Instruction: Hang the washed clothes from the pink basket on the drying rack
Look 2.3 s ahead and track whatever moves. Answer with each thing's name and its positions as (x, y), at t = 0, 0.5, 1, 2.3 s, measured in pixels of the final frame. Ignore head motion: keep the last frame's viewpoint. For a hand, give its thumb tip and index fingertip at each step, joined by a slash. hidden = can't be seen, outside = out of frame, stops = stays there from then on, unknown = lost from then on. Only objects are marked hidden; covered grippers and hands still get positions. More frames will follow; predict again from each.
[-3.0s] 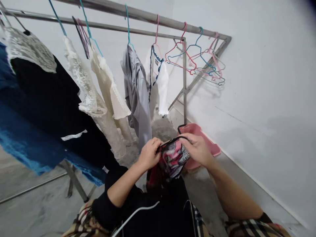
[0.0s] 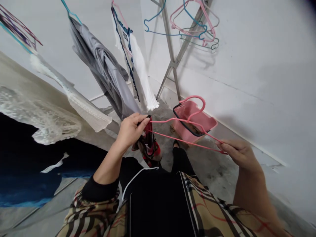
red patterned top: (150, 146) (152, 143) (152, 150) (168, 137)
coral red hanger: (188, 124) (183, 114) (195, 115) (164, 117)
left hand: (148, 119)/(150, 119) (153, 122)/(154, 116) (156, 125)/(157, 119) (139, 127)/(141, 124)
right hand: (219, 145)/(217, 144) (215, 128)/(212, 128) (162, 140)/(162, 138) (203, 130)/(199, 132)

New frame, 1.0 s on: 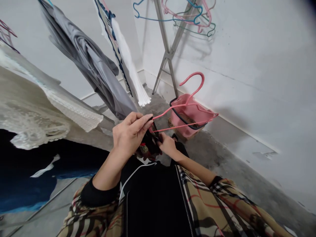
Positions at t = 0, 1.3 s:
red patterned top: (148, 146) (164, 133)
coral red hanger: (187, 109) (156, 113)
left hand: (150, 121)/(151, 115) (132, 124)/(135, 121)
right hand: (159, 135)/(158, 134) (199, 124)/(196, 126)

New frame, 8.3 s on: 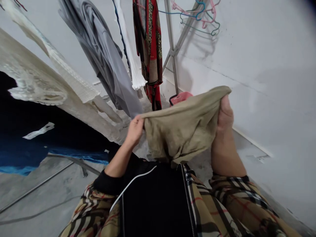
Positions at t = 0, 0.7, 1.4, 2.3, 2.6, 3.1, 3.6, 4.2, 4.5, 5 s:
khaki garment: (183, 128) (161, 114) (179, 116) (199, 127) (171, 136) (149, 131) (167, 120) (159, 107) (144, 105) (143, 101)
blue hanger: (180, 7) (180, 7) (180, 7) (180, 7) (180, 7) (180, 7) (180, 7) (180, 7) outside outside
right hand: (221, 93)/(207, 94) (205, 78)/(202, 78) (204, 70)/(202, 73) (228, 75)/(218, 76) (193, 86)/(192, 85) (159, 113)/(159, 117) (177, 83)/(176, 89) (182, 71)/(182, 82) (193, 17)/(197, 8) outside

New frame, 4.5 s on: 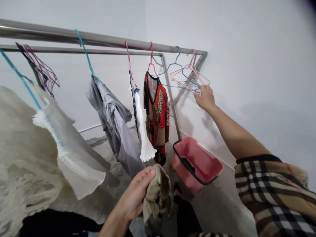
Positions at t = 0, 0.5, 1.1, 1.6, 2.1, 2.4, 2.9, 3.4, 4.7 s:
khaki garment: (158, 196) (155, 184) (163, 210) (158, 211) (165, 222) (168, 216) (167, 215) (154, 211) (179, 211)
blue hanger: (176, 71) (178, 64) (267, 169) outside outside (205, 236) (189, 198) (171, 184) (176, 202)
left hand: (158, 170)/(158, 176) (158, 166)/(157, 171) (155, 172)/(154, 169) (151, 178)/(152, 174) (167, 196)/(163, 190) (175, 208)/(174, 205) (163, 195)/(160, 188) (149, 189)/(146, 180) (153, 200)/(157, 187)
right hand: (194, 94)/(196, 88) (190, 78)/(188, 81) (252, 195)/(249, 191) outside (201, 224)/(196, 230) (187, 203)/(182, 201) (191, 205)/(194, 205) (187, 199)/(183, 194) (210, 185)/(209, 182)

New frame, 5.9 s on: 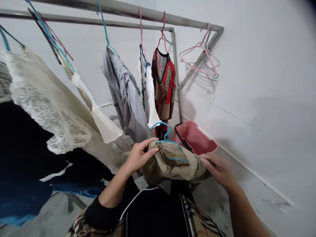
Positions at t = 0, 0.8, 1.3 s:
khaki garment: (170, 163) (167, 164) (198, 164)
blue hanger: (165, 144) (165, 146) (198, 134)
right hand: (202, 159)/(197, 159) (199, 165)/(196, 165) (247, 154)/(246, 154)

